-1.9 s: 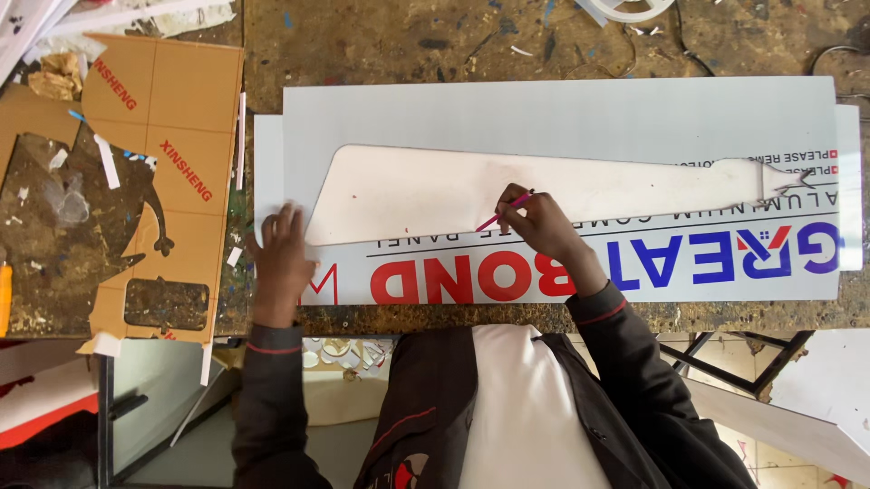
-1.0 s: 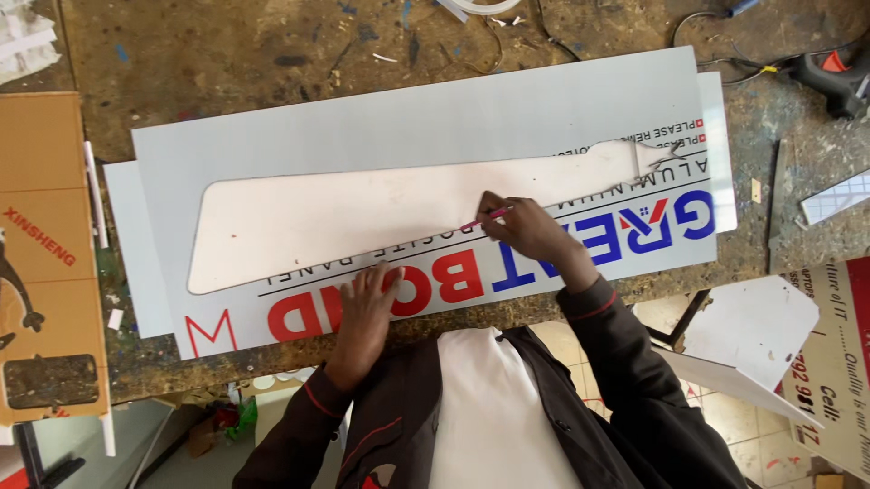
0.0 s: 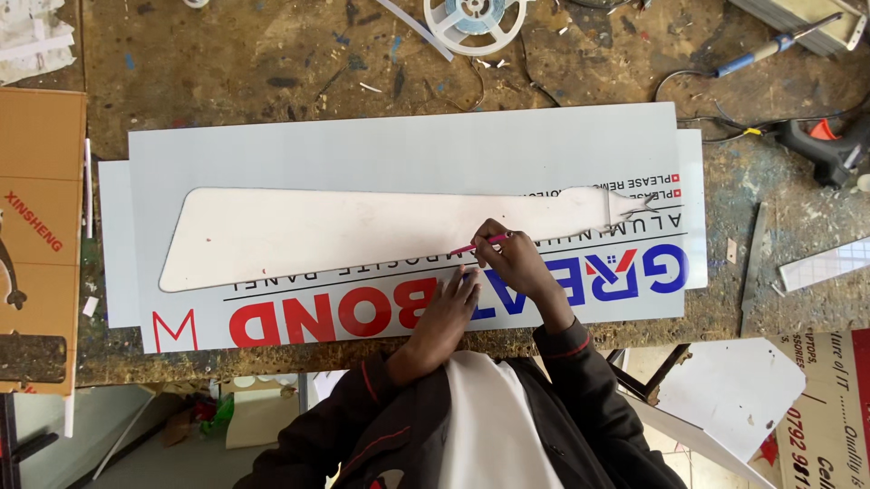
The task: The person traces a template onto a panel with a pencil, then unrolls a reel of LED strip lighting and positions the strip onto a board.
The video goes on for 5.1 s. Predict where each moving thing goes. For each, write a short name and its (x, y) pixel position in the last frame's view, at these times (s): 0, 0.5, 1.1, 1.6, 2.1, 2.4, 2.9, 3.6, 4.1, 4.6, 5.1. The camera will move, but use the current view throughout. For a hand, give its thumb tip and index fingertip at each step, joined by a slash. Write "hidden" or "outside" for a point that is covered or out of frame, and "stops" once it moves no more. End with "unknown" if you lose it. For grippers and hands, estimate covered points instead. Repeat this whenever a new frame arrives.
pink pencil: (480, 244) (483, 243) (620, 227) (619, 220) (358, 209) (332, 199) (333, 202) (517, 203) (580, 208) (603, 220) (591, 210)
left hand: (456, 321)/(479, 287) (452, 310)/(476, 288) (468, 323)/(478, 287) (475, 325)/(480, 289) (374, 284)/(373, 249) (334, 264)/(297, 181) (348, 273)/(323, 186) (340, 275)/(319, 189) (339, 277)/(317, 189) (405, 275)/(395, 185) (524, 288)/(543, 198)
right hand: (478, 241)/(478, 252) (474, 241)/(482, 252) (611, 221)/(614, 236) (620, 209)/(616, 224) (357, 214)/(352, 208) (330, 201)/(329, 199) (332, 208)/(328, 203) (517, 201)/(513, 203) (586, 208)/(576, 207) (610, 221)/(603, 219) (592, 209)/(587, 208)

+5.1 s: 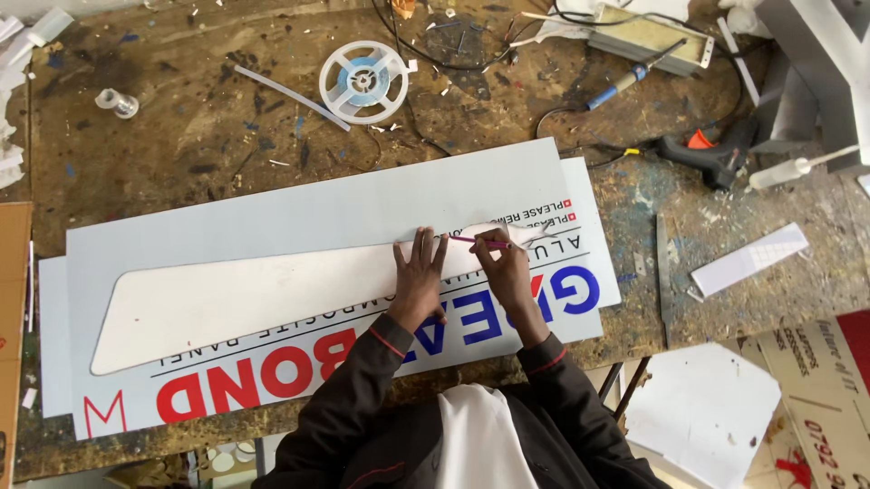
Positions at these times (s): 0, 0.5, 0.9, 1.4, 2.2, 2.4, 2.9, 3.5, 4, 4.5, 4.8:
pink pencil: (477, 242) (490, 236) (493, 235) (507, 223) (522, 230) (522, 233) (521, 237) (525, 236) (530, 233) (533, 234) (549, 236)
left hand: (445, 325)/(447, 237) (436, 295)/(448, 237) (438, 288)/(451, 234) (436, 287)/(453, 234) (431, 289)/(453, 235) (433, 289)/(453, 236) (438, 305)/(453, 235) (436, 293)/(454, 235) stops
right hand: (477, 241)/(474, 241) (492, 236)/(485, 237) (492, 235)/(487, 236) (505, 224)/(497, 226) (520, 231)/(516, 230) (520, 235)/(515, 234) (518, 241)/(514, 236) (526, 238)/(521, 236) (528, 232)/(523, 232) (529, 234)/(526, 233) (551, 236)/(546, 235)

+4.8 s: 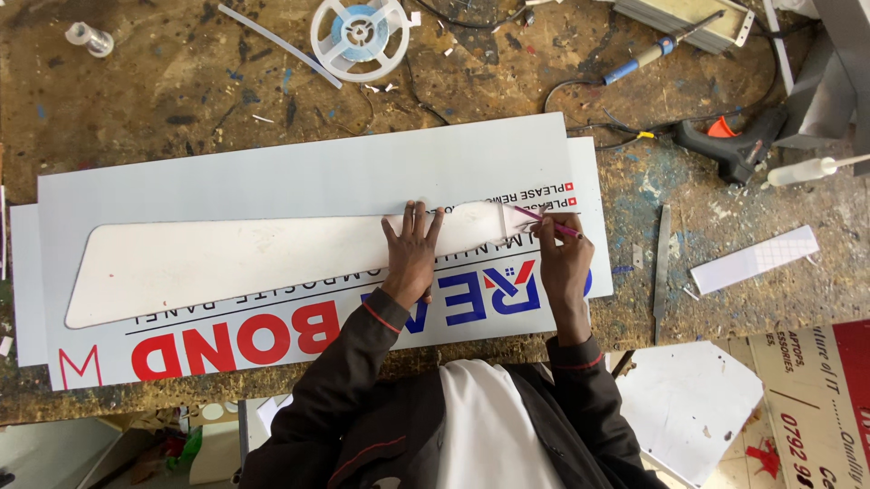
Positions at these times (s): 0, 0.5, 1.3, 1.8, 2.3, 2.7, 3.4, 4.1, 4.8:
pink pencil: (545, 221) (548, 219) (578, 217) (583, 217) (570, 211) (578, 210) (552, 202) (577, 211) (571, 233)
right hand: (547, 221)/(542, 220) (549, 219)/(542, 221) (580, 213)/(572, 216) (584, 211)/(576, 216) (563, 209)/(562, 213) (574, 208)/(571, 216) (552, 194)/(554, 205) (582, 206)/(573, 215) (566, 235)/(560, 234)

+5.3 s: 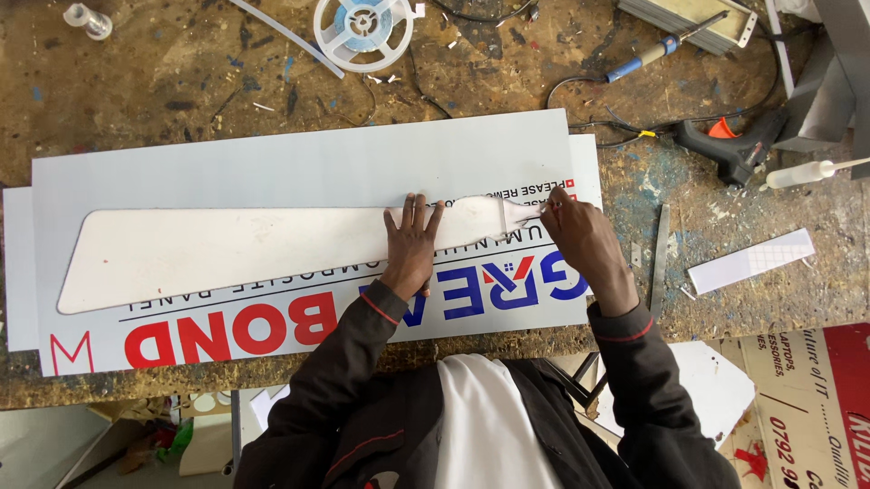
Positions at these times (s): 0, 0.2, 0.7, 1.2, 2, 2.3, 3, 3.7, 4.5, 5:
pink pencil: (552, 204) (549, 196) (558, 196) (546, 202) (574, 197) (585, 206) (556, 224) (554, 224) (551, 229) (539, 227)
right hand: (545, 209)/(548, 214) (548, 198)/(552, 210) (554, 189)/(551, 201) (543, 195)/(540, 209) (574, 187)/(567, 204) (590, 200)/(577, 210) (555, 221)/(546, 229) (549, 220)/(545, 229) (549, 222)/(543, 238) (531, 225)/(535, 232)

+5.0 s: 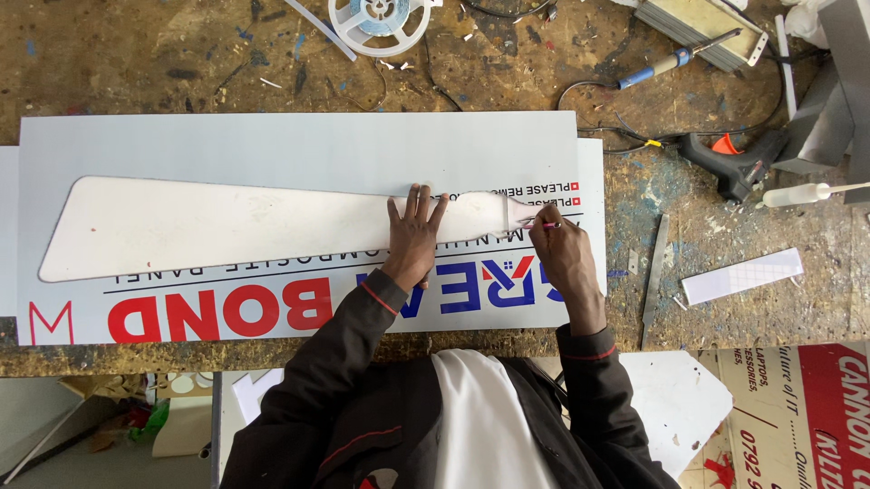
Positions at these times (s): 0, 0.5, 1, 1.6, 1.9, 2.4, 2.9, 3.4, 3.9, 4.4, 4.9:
pink pencil: (544, 225) (521, 223) (532, 233) (530, 228) (524, 226) (544, 230) (537, 246) (534, 245) (537, 241) (512, 223) (543, 272)
right hand: (537, 223)/(539, 231) (508, 225)/(508, 226) (531, 231)/(526, 239) (530, 223)/(526, 237) (513, 223)/(524, 234) (536, 225)/(534, 232) (532, 244)/(526, 249) (526, 243)/(522, 247) (533, 239)/(530, 243) (497, 229)/(501, 241) (551, 250)/(536, 274)

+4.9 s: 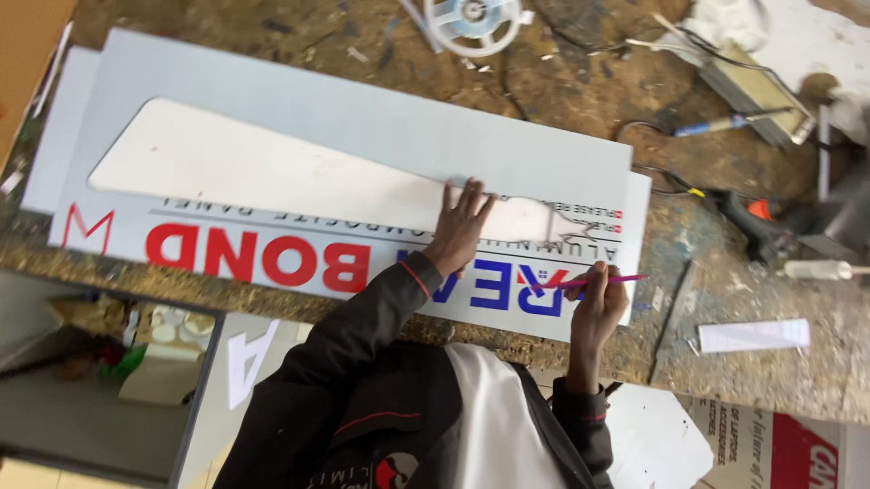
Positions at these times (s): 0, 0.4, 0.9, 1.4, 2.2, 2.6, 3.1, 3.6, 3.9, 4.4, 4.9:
pink pencil: (591, 281) (491, 259) (312, 202) (143, 166) (93, 159) (133, 162) (331, 191) (491, 213) (552, 228) (603, 281) (588, 339)
left hand: (467, 237)/(496, 196) (436, 288)/(436, 231) (286, 261)/(242, 216) (223, 230)/(156, 196) (232, 225)/(144, 191) (229, 225)/(141, 189) (218, 218)/(137, 195) (205, 221)/(122, 189) (207, 221)/(119, 189) (205, 223)/(125, 194) (220, 169)/(188, 145)
right hand: (605, 263)/(584, 282) (475, 248)/(474, 258) (298, 205)/(303, 204) (140, 172)/(128, 163) (89, 161)/(82, 158) (118, 164)/(130, 164) (319, 197)/(323, 195) (485, 212)/(482, 223) (552, 224)/(542, 235) (623, 257)/(586, 265) (604, 315)/(577, 319)

